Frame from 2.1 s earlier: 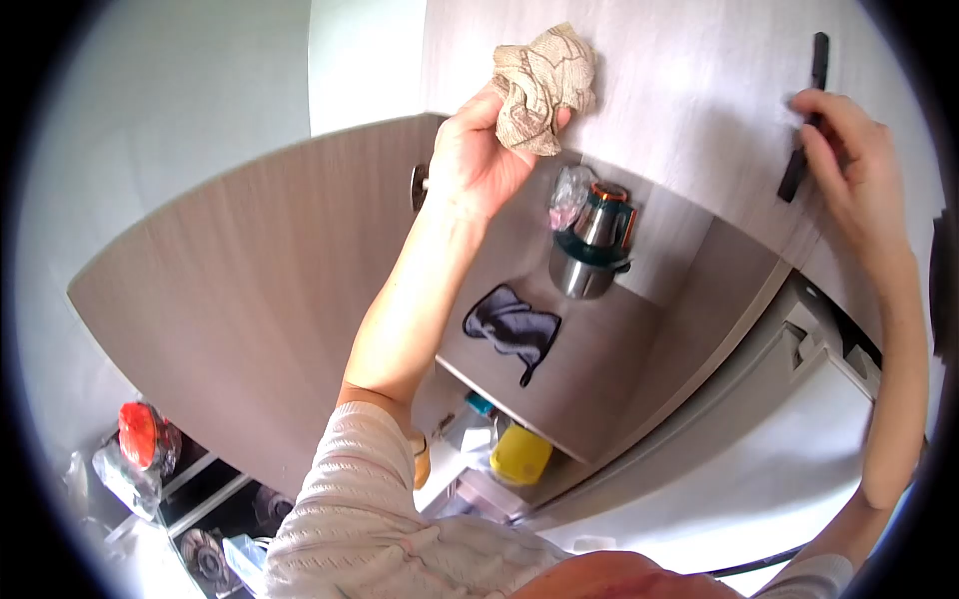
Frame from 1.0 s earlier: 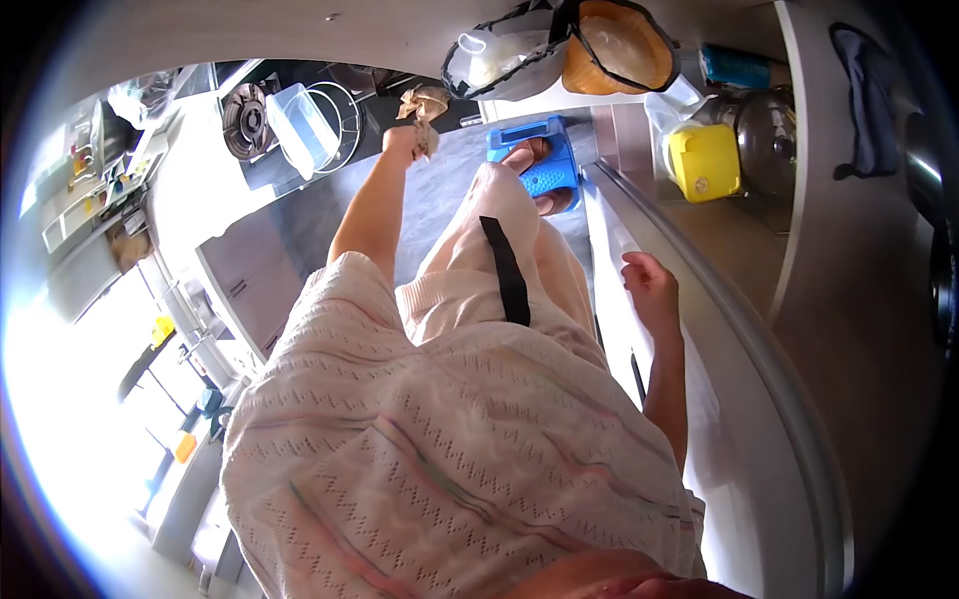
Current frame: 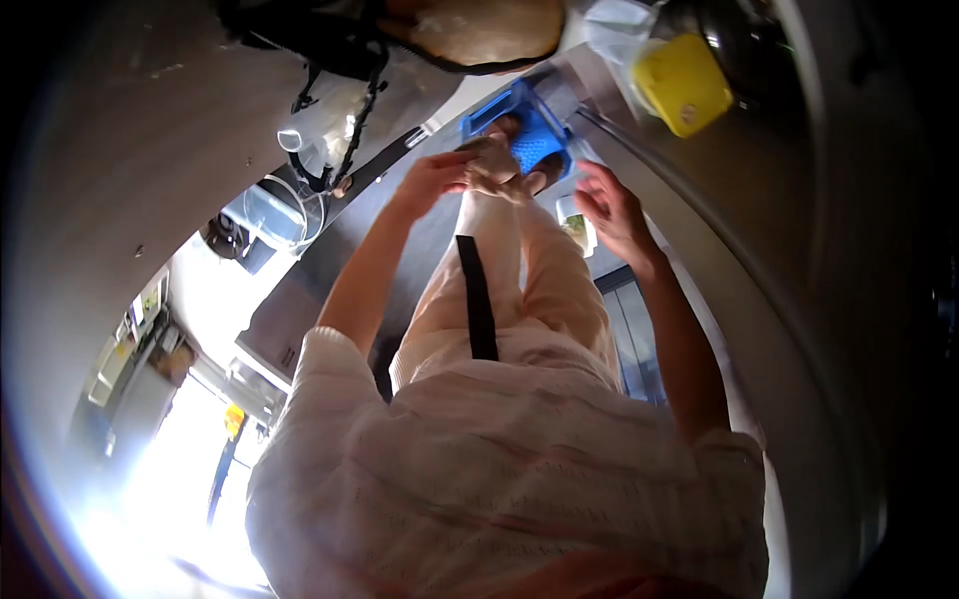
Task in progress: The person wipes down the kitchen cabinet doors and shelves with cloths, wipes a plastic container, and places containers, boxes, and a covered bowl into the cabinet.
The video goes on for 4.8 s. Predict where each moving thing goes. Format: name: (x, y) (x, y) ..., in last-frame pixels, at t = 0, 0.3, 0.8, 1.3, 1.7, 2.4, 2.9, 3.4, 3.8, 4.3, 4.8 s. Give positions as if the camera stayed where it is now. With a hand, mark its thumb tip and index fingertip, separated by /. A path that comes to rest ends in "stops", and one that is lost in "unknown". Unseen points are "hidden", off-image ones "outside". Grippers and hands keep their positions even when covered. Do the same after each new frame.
beige cleaning rag: (493, 168) (681, 189) hidden hidden hidden hidden hidden hidden hidden hidden hidden
left hand: (465, 168)/(474, 158) (644, 164)/(668, 138) unknown
right hand: (575, 195)/(580, 164) (679, 175)/(677, 187) unknown

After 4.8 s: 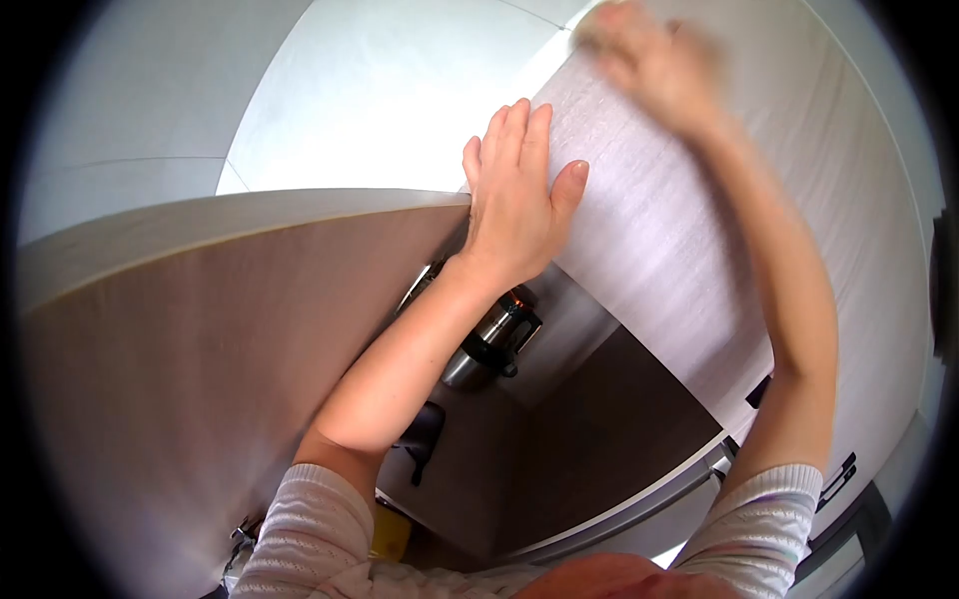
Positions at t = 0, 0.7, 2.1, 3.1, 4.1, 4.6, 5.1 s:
beige cleaning rag: (667, 48) (885, 161) (781, 342) hidden (744, 400) (732, 409) (678, 369)
left hand: (574, 168)/(544, 113) (584, 186)/(561, 131) (776, 330)/(773, 317) (721, 159)/(717, 128) (730, 402)/(752, 390) (716, 398)/(728, 402) unknown
right hand: (606, 63)/(600, 24) (875, 143)/(882, 141) (799, 341)/(803, 327) (791, 360)/(793, 344) (783, 357)/(795, 331) (780, 374)/(799, 359) unknown

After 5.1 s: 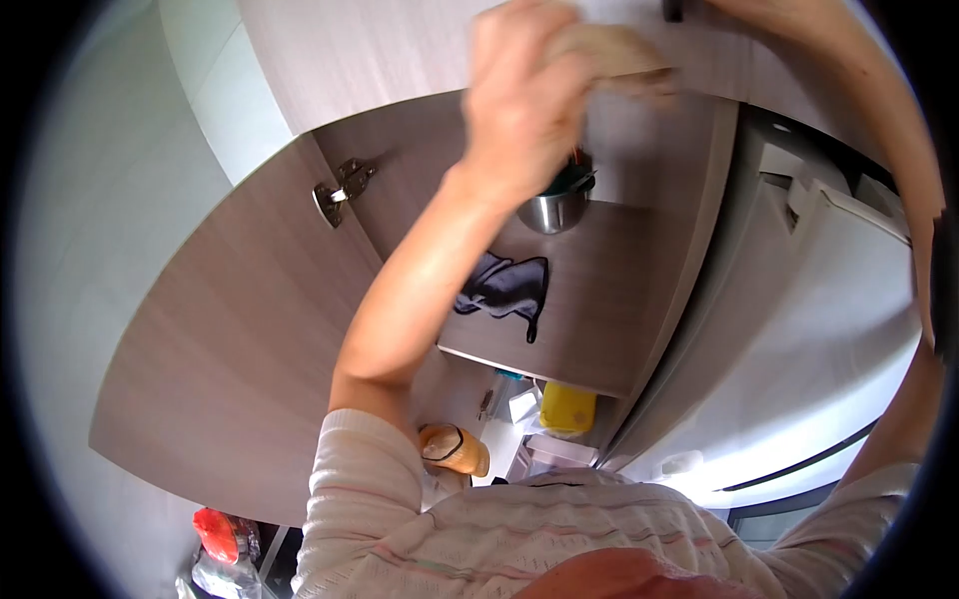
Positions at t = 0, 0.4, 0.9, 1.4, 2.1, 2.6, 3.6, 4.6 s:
beige cleaning rag: (481, 77) (398, 107) (613, 57) (297, 88) (670, 93) (612, 102) (773, 104) (838, 103)

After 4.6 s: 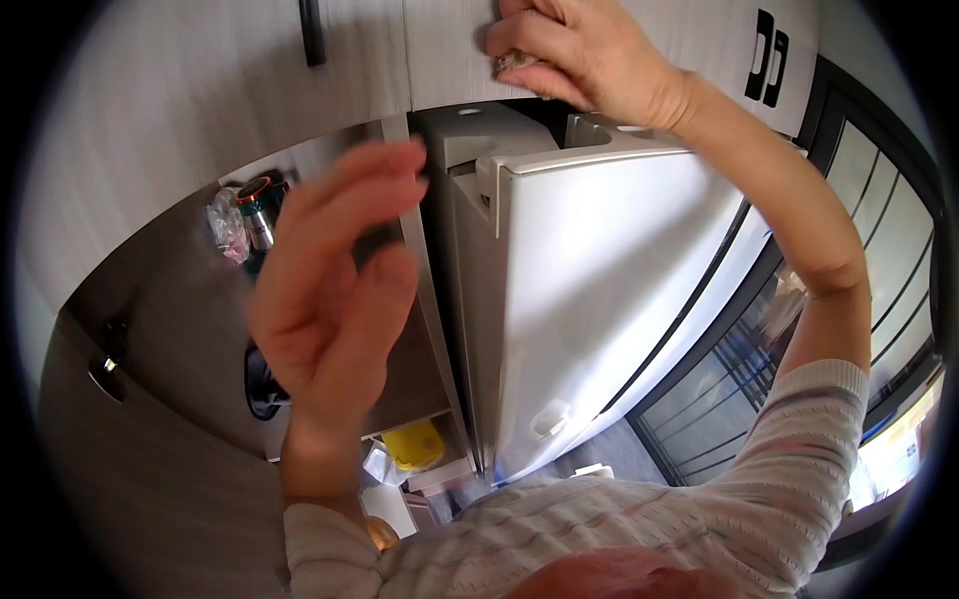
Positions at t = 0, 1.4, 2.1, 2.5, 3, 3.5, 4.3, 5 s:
beige cleaning rag: (517, 64) (488, 61) (407, 538) outside outside hidden hidden hidden
gray and green microfiber cloth: (264, 382) (264, 382) (264, 382) (264, 382) hidden hidden (278, 377) (363, 238)
left hand: (413, 266)/(412, 190) (376, 365)/(378, 354) (419, 535)/(420, 535) outside (447, 598)/outside (445, 593)/(437, 598) (284, 403)/(271, 395) (301, 388)/(283, 377)
right hand: (509, 56)/(520, 31) (443, 69)/(453, 59) (327, 376)/(331, 357) (350, 312)/(358, 298) (277, 395)/(271, 387) (294, 403)/(287, 380) (305, 392)/(298, 366) (355, 249)/(360, 235)

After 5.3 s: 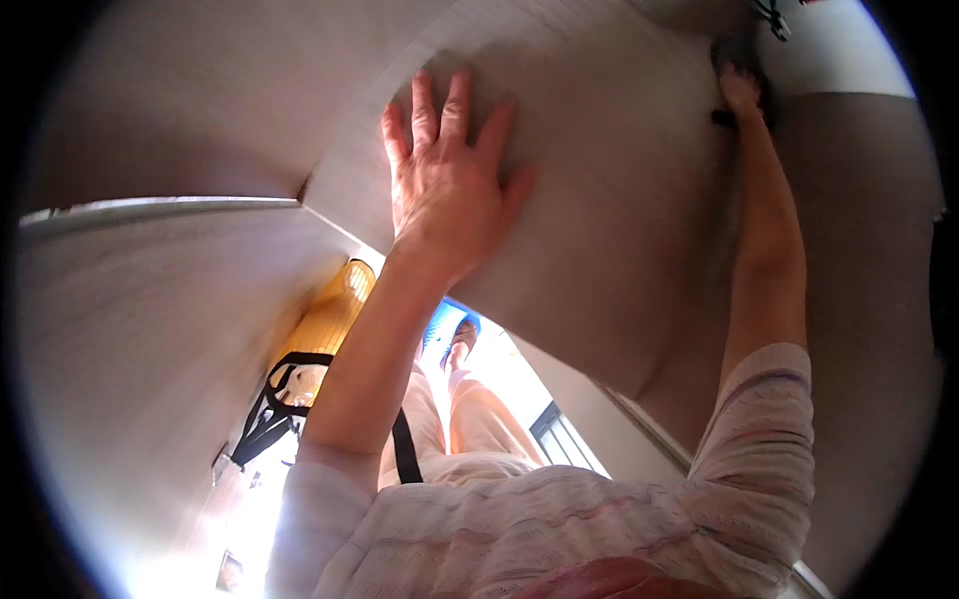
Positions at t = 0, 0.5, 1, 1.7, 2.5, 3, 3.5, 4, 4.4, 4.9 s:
gray and green microfiber cloth: (740, 75) (700, 148) (526, 315) (556, 150) (471, 234) (550, 25) (570, 210) (639, 109) (462, 26) outside
left hand: (520, 164)/(506, 102) (523, 152)/(506, 96) (572, 220)/(592, 171) (541, 144)/(544, 76) (479, 243)/(430, 160) (562, 42)/outside (570, 242)/(553, 150) (454, 188)/(442, 142) (435, 189)/(440, 162) (454, 200)/(456, 165)
right hand: (713, 58)/(731, 55) (648, 137)/(673, 127) (526, 223)/(521, 194) (536, 105)/(556, 68) (444, 146)/(459, 82) outside (562, 136)/(600, 97) (633, 72)/(667, 60) outside outside

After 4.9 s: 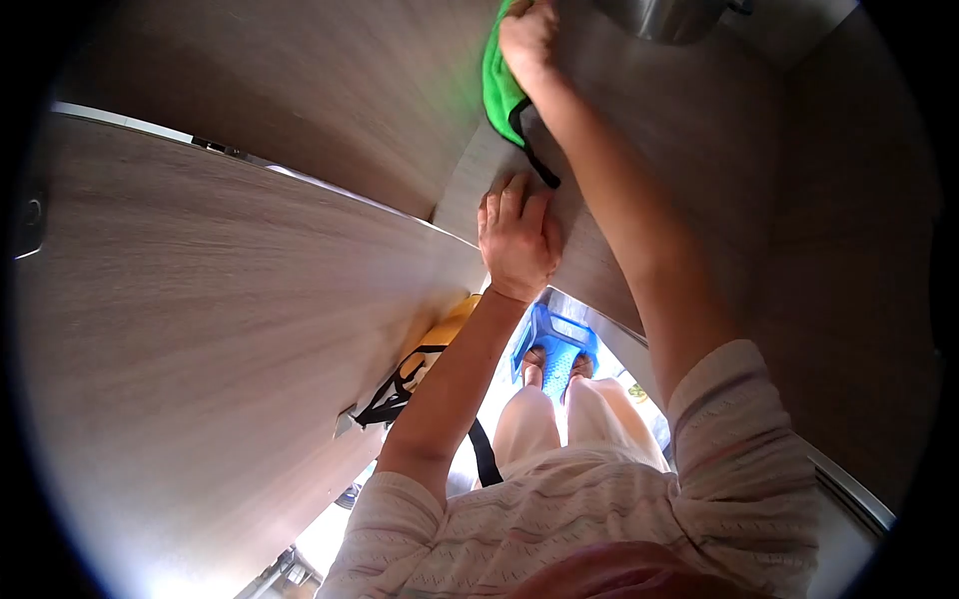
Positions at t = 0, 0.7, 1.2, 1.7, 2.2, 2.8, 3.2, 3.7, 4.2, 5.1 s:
gray and green microfiber cloth: (505, 75) (479, 136) (412, 181) (327, 34) (478, 24) (498, 2) (526, 11) outside outside (542, 58)
right hand: (508, 1)/outside (491, 61)/(500, 55) (383, 130)/(397, 112) unknown

